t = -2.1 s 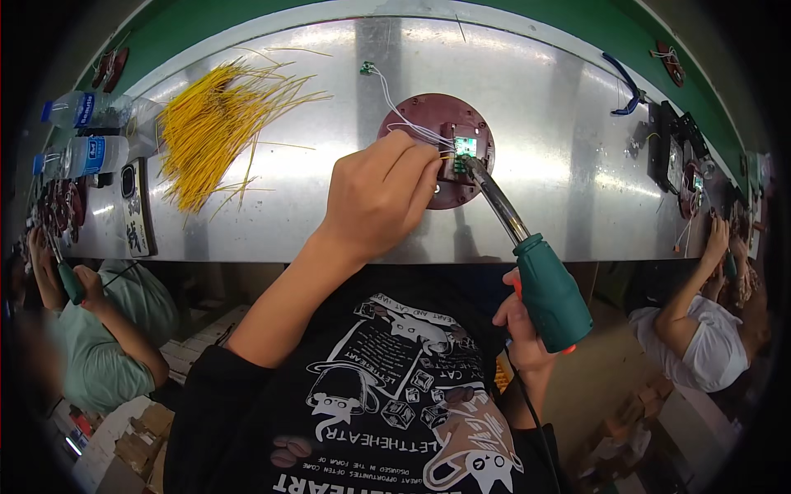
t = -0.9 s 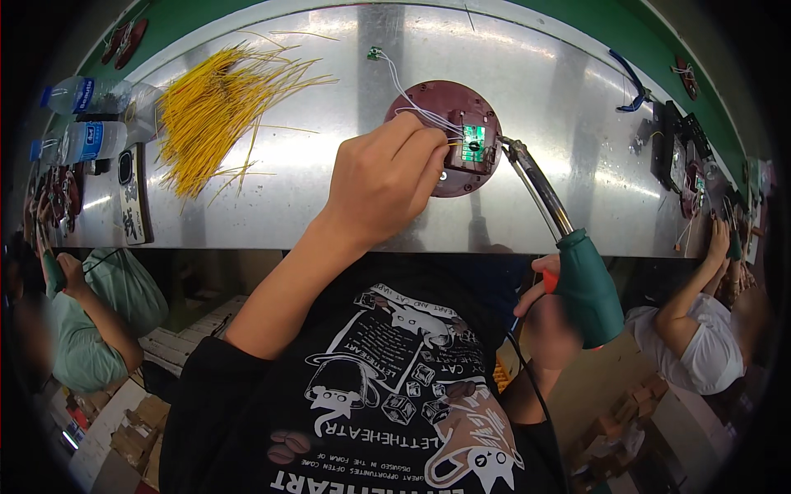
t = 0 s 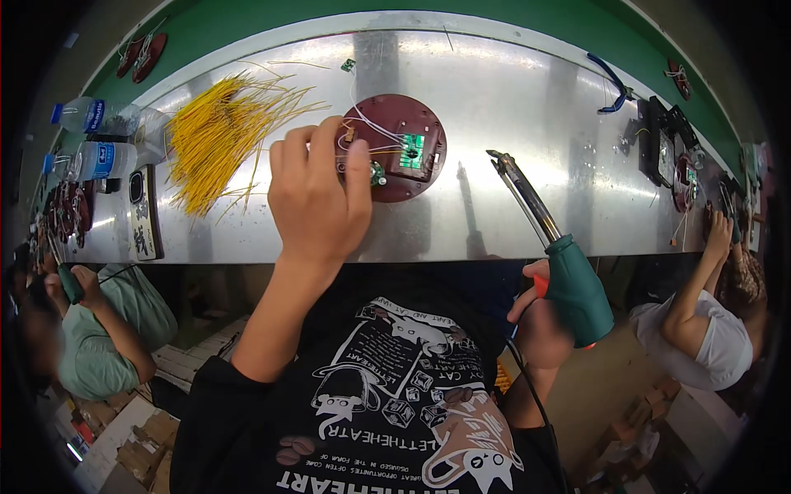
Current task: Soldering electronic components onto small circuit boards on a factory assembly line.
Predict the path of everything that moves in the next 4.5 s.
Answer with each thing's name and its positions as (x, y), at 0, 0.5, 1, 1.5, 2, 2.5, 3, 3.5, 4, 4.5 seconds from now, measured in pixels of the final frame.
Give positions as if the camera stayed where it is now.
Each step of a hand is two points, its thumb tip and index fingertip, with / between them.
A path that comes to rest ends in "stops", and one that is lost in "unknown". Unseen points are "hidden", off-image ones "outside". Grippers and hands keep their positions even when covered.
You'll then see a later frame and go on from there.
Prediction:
green soldering gun: (576, 288) (576, 286) (535, 292) (534, 282) (542, 280) (584, 258) (614, 186) (583, 184) (623, 180) (622, 219)
maroon disc with circuit board: (391, 147) (371, 146) (364, 142) (337, 138) (325, 156) (299, 158) (346, 209) (377, 205) (360, 207) (436, 21)
left hand: (360, 146)/(344, 131) (381, 167)/(376, 150) (397, 175)/(406, 162) (405, 173)/(408, 163) (407, 178)/(408, 169) (406, 178)/(410, 166) (424, 171)/(418, 158) (434, 154)/(427, 144) (435, 173)/(430, 132) (451, 60)/(442, 15)
right hand: (540, 301)/(552, 252) (541, 298)/(555, 250) (495, 312)/(503, 289) (497, 302)/(504, 264) (505, 304)/(510, 262) (548, 273)/(554, 233) (602, 183)/(578, 167) (603, 175)/(578, 164) (609, 175)/(591, 161) (602, 216)/(596, 195)

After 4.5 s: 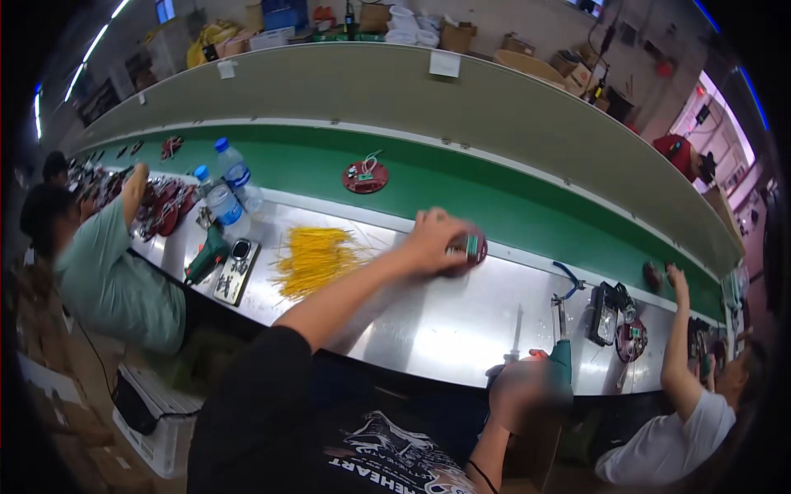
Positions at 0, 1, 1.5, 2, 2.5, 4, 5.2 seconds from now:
green soldering gun: (560, 364) (559, 354) (561, 357) (561, 355) (563, 358) (494, 398) (577, 427)
maroon disc with circuit board: (459, 248) (475, 198) stops
maroon disc with circuit board: (365, 177) (434, 318) (436, 325) (436, 325) (436, 325) hidden (434, 326)
thin yellow wire: hidden hidden hidden (328, 252) (347, 250) hidden (434, 323)
left hand: (463, 265)/(465, 235) (456, 347)/(451, 321) (323, 260)/(325, 256) (323, 254)/(323, 250) (341, 253)/(340, 250) unknown
right hand: (543, 363)/(542, 351) (547, 357)/(536, 345) (548, 360)/(538, 347) (546, 358)/(538, 346) (547, 361)/(539, 349) (470, 410)/(476, 389) (551, 431)/(559, 406)

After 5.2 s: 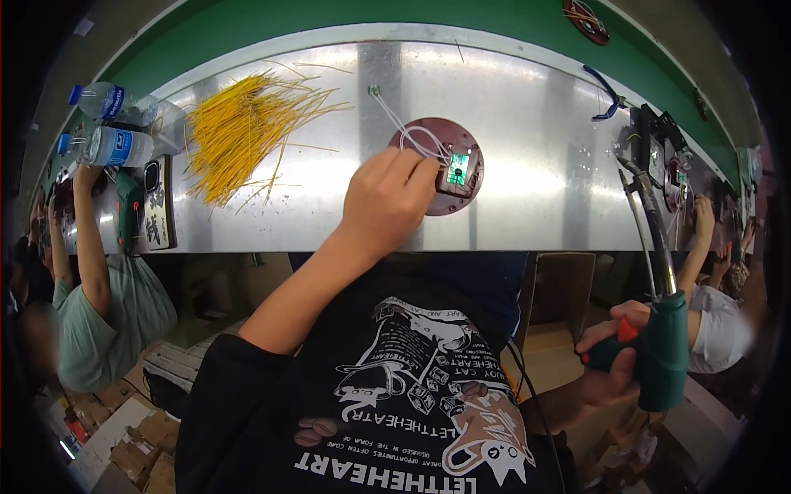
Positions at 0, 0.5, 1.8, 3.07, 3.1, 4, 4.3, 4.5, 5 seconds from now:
green soldering gun: (664, 350) (712, 402) (537, 291) (528, 290) (540, 292) (593, 295) (618, 282) (646, 248) (622, 237)
maroon disc with circuit board: (435, 165) (436, 172) (440, 175) (441, 175) (440, 174) (446, 175) (475, 24) hidden hidden
left hand: (428, 182)/(433, 171) (423, 185)/(420, 177) (433, 192)/(441, 180) (425, 190)/(437, 176) (425, 191)/(437, 177) (457, 187)/(459, 154) (479, 42)/(478, 4) (470, 282)/(471, 264) unknown
right hand: (634, 353)/(639, 304) (681, 401)/(710, 338) (506, 306)/(509, 279) (501, 303)/(516, 273) (503, 304)/(515, 278) (566, 299)/(575, 266) (601, 284)/(596, 257) (631, 245)/(608, 211) (642, 225)/(625, 190)

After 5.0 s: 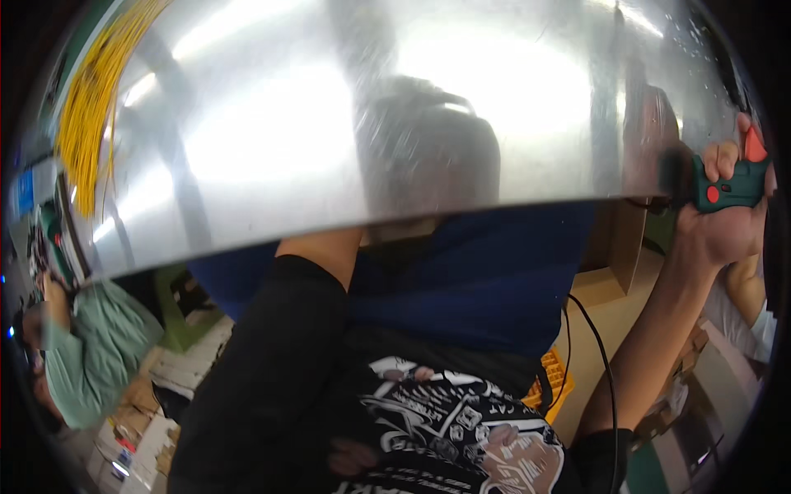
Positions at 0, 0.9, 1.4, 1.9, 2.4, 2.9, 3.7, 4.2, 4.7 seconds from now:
green soldering gun: (739, 180) (756, 160) (728, 126) (749, 139) (756, 151) (757, 153) (754, 164) (759, 170) (730, 279)
maroon disc with circuit board: hidden hidden hidden outside outside (444, 44) outside outside outside

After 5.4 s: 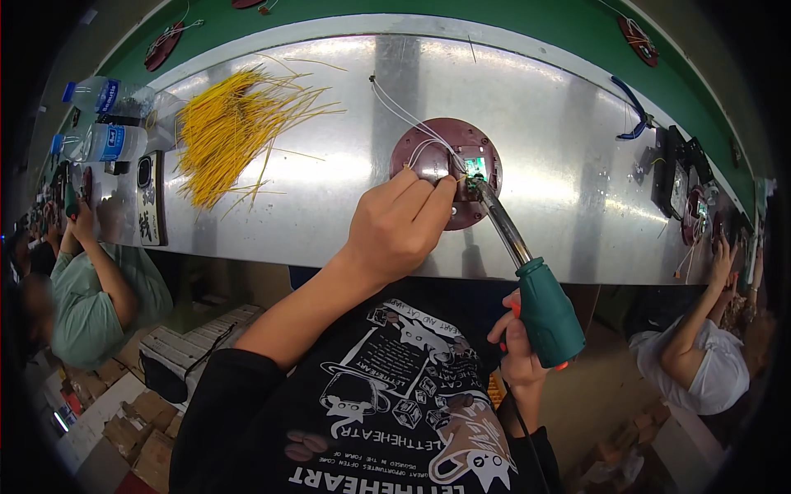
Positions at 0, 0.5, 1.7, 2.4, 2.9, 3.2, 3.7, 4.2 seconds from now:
green soldering gun: (549, 310) (550, 310) (579, 312) (584, 306) (564, 316) (526, 302) (536, 304) (524, 291)
maroon disc with circuit board: (446, 173) (446, 173) (440, 172) (405, 146) stops
thin yellow wire: hidden hidden hidden hidden (306, 158) (378, 156) (375, 134) (375, 134)
left hand: (440, 194)/(449, 180) (439, 194)/(447, 180) (433, 205)/(441, 186) (243, 135)/(237, 135) (272, 136)/(271, 132) (389, 168)/(388, 160) (308, 141)/(306, 126) (396, 170)/(401, 158)
right hand: (508, 319)/(508, 308) (513, 322)/(521, 288) (542, 320)/(550, 282) (553, 313)/(557, 284) (529, 323)/(542, 280) (486, 318)/(499, 280) (492, 316)/(503, 274) (483, 309)/(492, 270)

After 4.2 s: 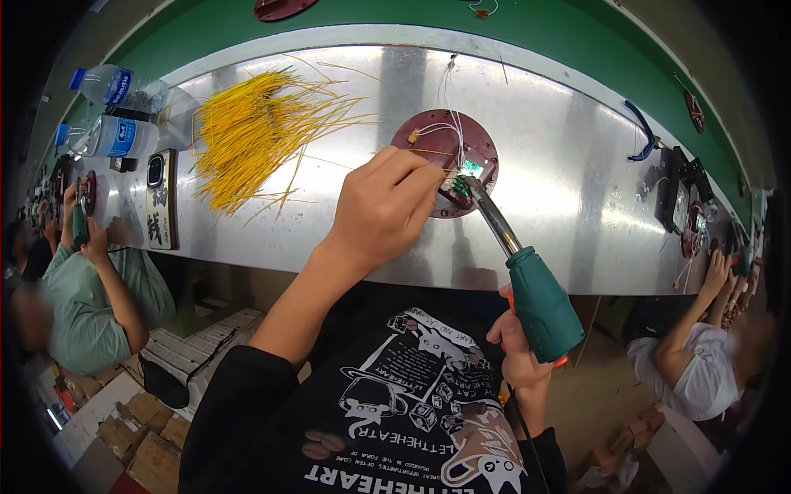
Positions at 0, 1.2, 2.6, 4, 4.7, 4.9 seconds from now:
green soldering gun: (544, 303) (595, 305) (636, 263) (632, 268) stops
maroon disc with circuit board: (444, 163) (444, 163) (449, 161) outside outside outside
maroon disc with circuit board: (284, 5) (284, 5) (284, 5) (284, 5) (555, 120) (538, 194)
thin yellow wire: (418, 151) (418, 151) (431, 165) hidden hidden hidden
left hand: (430, 186)/(438, 175) (432, 184)/(440, 173) (419, 154)/(417, 146) outside (478, 96)/(501, 108) (476, 181)/(494, 194)
right hand: (507, 319)/(515, 283) (558, 316)/(562, 281) (615, 268)/(608, 249) stops

